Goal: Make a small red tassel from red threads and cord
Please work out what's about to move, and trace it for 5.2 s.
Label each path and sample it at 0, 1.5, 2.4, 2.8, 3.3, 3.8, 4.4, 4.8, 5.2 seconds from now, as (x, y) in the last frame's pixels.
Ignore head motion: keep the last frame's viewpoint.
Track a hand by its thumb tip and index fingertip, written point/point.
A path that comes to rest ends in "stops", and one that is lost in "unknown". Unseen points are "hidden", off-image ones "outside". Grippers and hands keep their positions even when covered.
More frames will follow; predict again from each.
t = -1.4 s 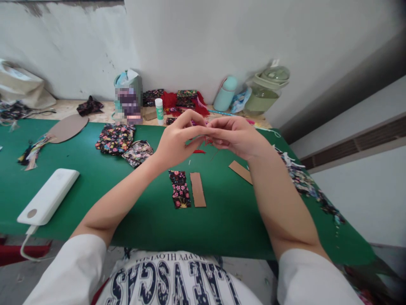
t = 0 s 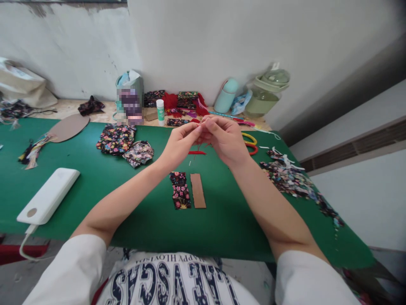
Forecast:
thin red thread strand: (200, 127) (196, 135) (193, 141) (190, 147) (191, 151) hidden hidden hidden hidden
left hand: (209, 124)/(210, 132) (200, 138)/(204, 147) (180, 141)/(181, 147) (176, 147)/(180, 150) (177, 148)/(179, 152) (178, 141)/(179, 141) (183, 138)/(185, 140) stops
right hand: (207, 120)/(201, 129) (198, 135)/(197, 137) (205, 139)/(205, 142) (203, 146)/(201, 148) (204, 150)/(203, 152) (206, 167)/(204, 167) (209, 169)/(207, 171) (266, 156)/(268, 158) (289, 152)/(289, 150)

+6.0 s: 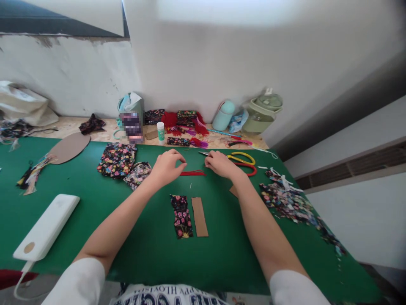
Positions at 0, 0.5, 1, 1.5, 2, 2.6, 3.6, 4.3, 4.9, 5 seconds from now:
thin red thread strand: hidden (227, 147) (226, 144) (200, 162) (199, 164) (199, 161) stops
left hand: (184, 163)/(185, 165) (186, 163)/(188, 165) (192, 161)/(195, 154) (204, 160)/(201, 163) (204, 161)/(199, 164) (202, 158)/(198, 163) (201, 160)/(198, 161) (197, 156)/(195, 155) (199, 157)/(196, 160) (199, 158)/(196, 162)
right hand: (207, 164)/(207, 166) (230, 141)/(230, 139) (229, 137)/(227, 134) (200, 154)/(199, 147) (200, 155)/(199, 151) (202, 153)/(205, 153) (200, 152)/(202, 151) (198, 156)/(200, 156) (196, 160)/(199, 159) (195, 160)/(198, 159)

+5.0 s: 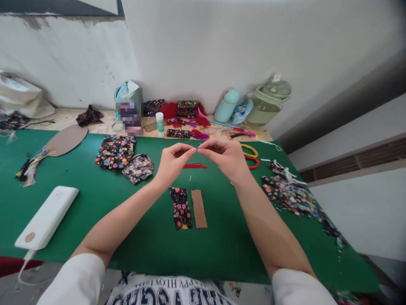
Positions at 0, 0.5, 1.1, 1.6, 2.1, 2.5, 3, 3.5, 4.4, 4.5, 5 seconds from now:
thin red thread strand: (197, 150) (196, 149) (196, 151) (198, 151) (190, 159) (189, 164) hidden hidden hidden hidden hidden
left hand: (199, 149)/(196, 153) (195, 147)/(194, 151) (195, 148)/(194, 152) (199, 150)/(197, 154) (172, 159)/(177, 164) (171, 162)/(175, 166) (174, 159)/(174, 157) (178, 162)/(176, 160) (182, 162)/(179, 162) (183, 162)/(181, 163) (188, 157)/(191, 157)
right hand: (195, 151)/(199, 150) (196, 152)/(196, 150) (197, 150)/(195, 143) (201, 149)/(199, 151) (209, 157)/(209, 160) (206, 162)/(205, 166) (222, 147)/(220, 147) (225, 165)/(226, 166) (240, 139)/(242, 141) (241, 134)/(243, 136) (245, 122)/(250, 127)

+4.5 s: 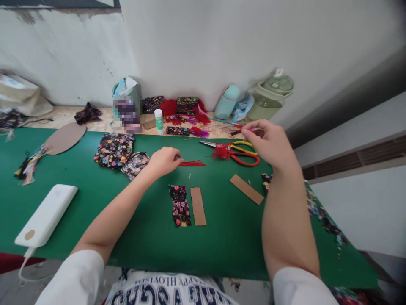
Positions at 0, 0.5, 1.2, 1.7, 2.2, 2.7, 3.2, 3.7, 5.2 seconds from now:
thin red thread strand: (235, 138) (230, 138) (203, 144) (213, 141) (200, 149) (194, 154) (192, 161) hidden hidden
thin red thread strand: hidden hidden (194, 155) (170, 145) stops
left hand: (182, 160)/(180, 160) (187, 155)/(190, 154) (192, 152)/(194, 152) (170, 145)/(173, 137) (198, 159)/(202, 149) (178, 156)/(180, 156) (176, 161)/(177, 158) (177, 159)/(176, 157) (228, 147)/(228, 141)
right hand: (241, 131)/(243, 132) (245, 118)/(250, 123) (225, 125)/(228, 129) (219, 129)/(225, 130) (202, 144)/(205, 142) (210, 153)/(209, 154) (214, 165)/(212, 166) (214, 152)/(208, 153) (237, 125)/(237, 120)

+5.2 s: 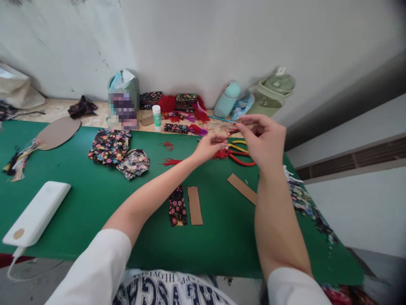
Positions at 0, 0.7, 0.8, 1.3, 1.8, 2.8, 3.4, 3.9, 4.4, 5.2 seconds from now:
thin red thread strand: (231, 133) (191, 153) (188, 158) hidden hidden hidden hidden hidden hidden hidden
thin red thread strand: (169, 146) (169, 146) (169, 146) (169, 146) (169, 146) (181, 134) (175, 149) (178, 143) (177, 144) (186, 140)
left hand: (226, 146)/(227, 140) (176, 153)/(176, 156) (173, 157)/(173, 160) (156, 145)/(158, 143) (157, 140)/(159, 141) (173, 128)/(169, 124) (174, 147)/(173, 144) (176, 137)/(175, 136) (176, 136)/(175, 136) (186, 129)/(185, 128)
right hand: (237, 124)/(237, 119) (207, 151)/(206, 154) (204, 158)/(204, 160) (200, 155)/(205, 156) (198, 150)/(201, 153) (190, 138)/(189, 138) (216, 124)/(221, 122) (185, 144)/(185, 144) (195, 126)/(193, 122) (186, 131)/(185, 131)

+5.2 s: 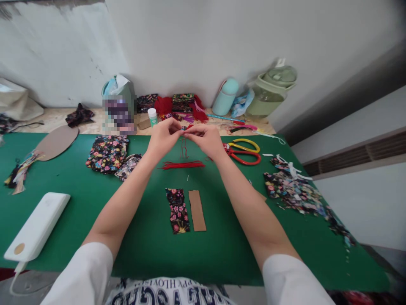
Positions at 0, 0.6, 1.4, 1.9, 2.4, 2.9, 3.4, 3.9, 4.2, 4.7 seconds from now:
thin red thread strand: (183, 144) (185, 147) (192, 132) (191, 140) (187, 146) (188, 158) hidden hidden hidden hidden
thin red thread strand: (186, 151) (185, 153) (183, 153) (190, 172) (190, 172) (190, 172) (189, 173) (189, 171) (190, 163) (192, 162)
left hand: (183, 131)/(181, 131) (178, 134)/(180, 129) (185, 144)/(184, 140) (199, 145)/(202, 137) (191, 143)/(192, 141) (173, 157)/(178, 158) (175, 164)/(180, 161) (174, 166)/(178, 165) (176, 162)/(180, 159) (194, 160)/(196, 158)
right hand: (183, 134)/(182, 134) (183, 133)/(185, 135) (203, 113)/(206, 116) (193, 121)/(196, 122) (193, 124)/(195, 124) (198, 157)/(201, 157) (195, 173)/(195, 175) (196, 167)/(196, 171) (194, 162)/(196, 160) (194, 162)/(195, 159)

